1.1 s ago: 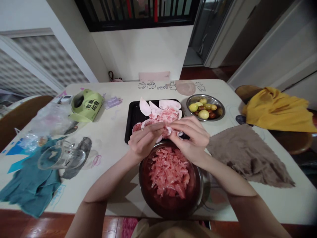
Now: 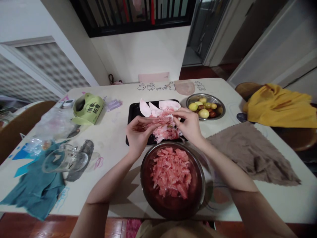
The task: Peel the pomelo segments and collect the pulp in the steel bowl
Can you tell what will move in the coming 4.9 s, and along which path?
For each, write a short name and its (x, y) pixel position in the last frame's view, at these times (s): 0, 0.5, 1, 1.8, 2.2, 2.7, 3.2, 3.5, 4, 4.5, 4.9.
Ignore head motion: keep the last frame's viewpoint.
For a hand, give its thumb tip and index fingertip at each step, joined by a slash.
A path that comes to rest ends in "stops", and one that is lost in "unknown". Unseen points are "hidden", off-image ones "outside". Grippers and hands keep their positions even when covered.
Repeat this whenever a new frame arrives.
steel bowl of pomelo pulp: (173, 180) (173, 180) (173, 180) (173, 180) (169, 178) (151, 178) (156, 179) (156, 179) (157, 179) (163, 176) (163, 177)
pomelo membrane piece: (164, 120) (161, 120) (169, 129) (171, 134) (169, 133) (169, 133) hidden hidden hidden hidden hidden
small white pith scrap: hidden hidden hidden hidden hidden (186, 141) (184, 135) (176, 138) (186, 131) (182, 132) (187, 132)
left hand: (160, 123)/(152, 126) (163, 122)/(155, 124) (162, 121)/(168, 129) (165, 133)/(174, 133) (156, 153)/(154, 139) (134, 163)/(128, 149) (131, 163)/(124, 147) (129, 163)/(126, 149) (127, 162)/(127, 150) (126, 154)/(130, 143) (123, 146)/(126, 139)
right hand: (174, 116)/(168, 115) (167, 120)/(163, 117) (174, 130)/(171, 130) (184, 141)/(179, 139) (197, 137)/(193, 135) (195, 146)/(191, 148) (182, 143)/(179, 143) (176, 139)/(179, 140) (191, 136)/(186, 135) (180, 132)/(179, 135) (188, 132)/(186, 132)

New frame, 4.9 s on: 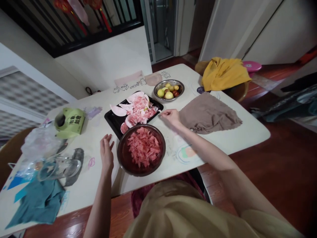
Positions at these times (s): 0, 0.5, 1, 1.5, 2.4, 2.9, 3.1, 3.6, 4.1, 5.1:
black tray of pomelo peels: (134, 114) (132, 113) (133, 114) (127, 112) stops
pink pomelo segment: (124, 128) (124, 128) (124, 128) (118, 125) (114, 120) (117, 107) (117, 107) (119, 108) (122, 109) (123, 110)
left hand: (105, 139)/(109, 135) (121, 133)/(111, 126) (113, 128)/(110, 118) (120, 122)/(123, 118) (114, 118)/(114, 115) (118, 109)/(118, 106) (119, 108)/(117, 105) (122, 109)/(121, 108) (124, 110)/(122, 110) (124, 112)/(123, 106)
right hand: (160, 114)/(160, 115) (154, 109)/(155, 109) (157, 109)/(154, 113) (135, 108)/(133, 110) (129, 112)/(127, 113) (129, 106)/(126, 108) (128, 106)/(127, 108) (129, 105)/(127, 105) (132, 108)/(130, 110) (134, 104)/(134, 106)

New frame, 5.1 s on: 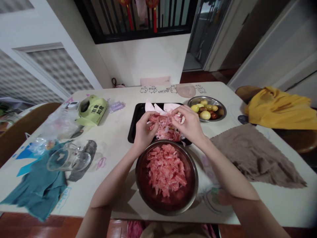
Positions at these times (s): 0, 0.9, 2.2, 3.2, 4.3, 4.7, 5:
pink pomelo segment: (159, 120) (160, 123) (159, 124) (168, 122) (165, 118) (163, 122) (165, 119)
left hand: (158, 122)/(160, 116) (166, 127)/(166, 120) (160, 124)/(162, 122) (167, 124)/(170, 123) (164, 120)/(166, 119) (166, 125)/(167, 121) (163, 123)/(169, 117)
right hand: (173, 117)/(172, 119) (167, 119)/(165, 122) (164, 122)/(163, 124) (168, 125)/(166, 124) (173, 114)/(169, 116) (169, 121)/(163, 120) (171, 120)/(166, 120)

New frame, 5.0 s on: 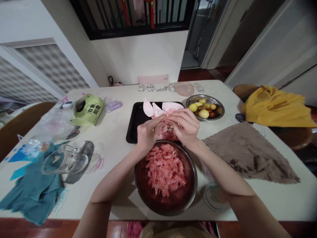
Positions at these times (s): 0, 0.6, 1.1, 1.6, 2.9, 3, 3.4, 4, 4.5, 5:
pink pomelo segment: (163, 119) (165, 117) (161, 115) (156, 115) (161, 116) (161, 116) (159, 116) (159, 118) (160, 119) (161, 116)
left hand: (162, 123)/(168, 117) (161, 122)/(166, 116) (156, 119)/(159, 113) (158, 116)/(156, 111) (162, 123)/(161, 110) (162, 122)/(162, 110) (162, 121)/(161, 111) (163, 121)/(162, 115) (159, 119)/(159, 112) (161, 119)/(160, 112)
right hand: (170, 120)/(165, 120) (174, 112)/(172, 116) (174, 111)/(171, 114) (168, 116)/(163, 116) (165, 118)/(164, 107) (163, 119)/(163, 108) (163, 119)/(163, 120) (165, 118)/(164, 121) (166, 117)/(165, 119) (166, 116)/(165, 118)

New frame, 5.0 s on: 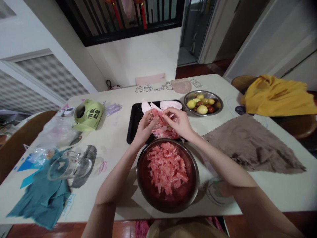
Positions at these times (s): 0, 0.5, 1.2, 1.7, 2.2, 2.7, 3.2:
pink pomelo segment: (158, 116) (156, 118) (162, 125) (162, 142) (159, 146) (162, 152) (163, 148)
left hand: (158, 119)/(157, 112) (160, 119)/(159, 114) (162, 129)/(165, 124) (166, 147)/(164, 135) (165, 150)/(161, 140) (164, 155)/(164, 147) (159, 147)/(163, 143)
right hand: (163, 115)/(163, 117) (161, 117)/(160, 119) (171, 120)/(167, 125) (173, 139)/(168, 141) (166, 153)/(163, 144) (170, 155)/(165, 151) (170, 151)/(163, 146)

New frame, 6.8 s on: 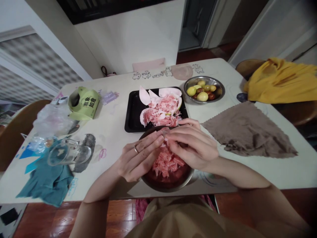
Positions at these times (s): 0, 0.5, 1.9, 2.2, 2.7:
left hand: (155, 158)/(168, 151) (151, 142)/(157, 133) (164, 137)/(160, 130) (161, 138)/(159, 131) (161, 139)/(163, 135)
right hand: (168, 142)/(164, 140) (168, 138)/(162, 133) (171, 132)/(164, 131) (169, 136)/(161, 131) (172, 138)/(163, 136)

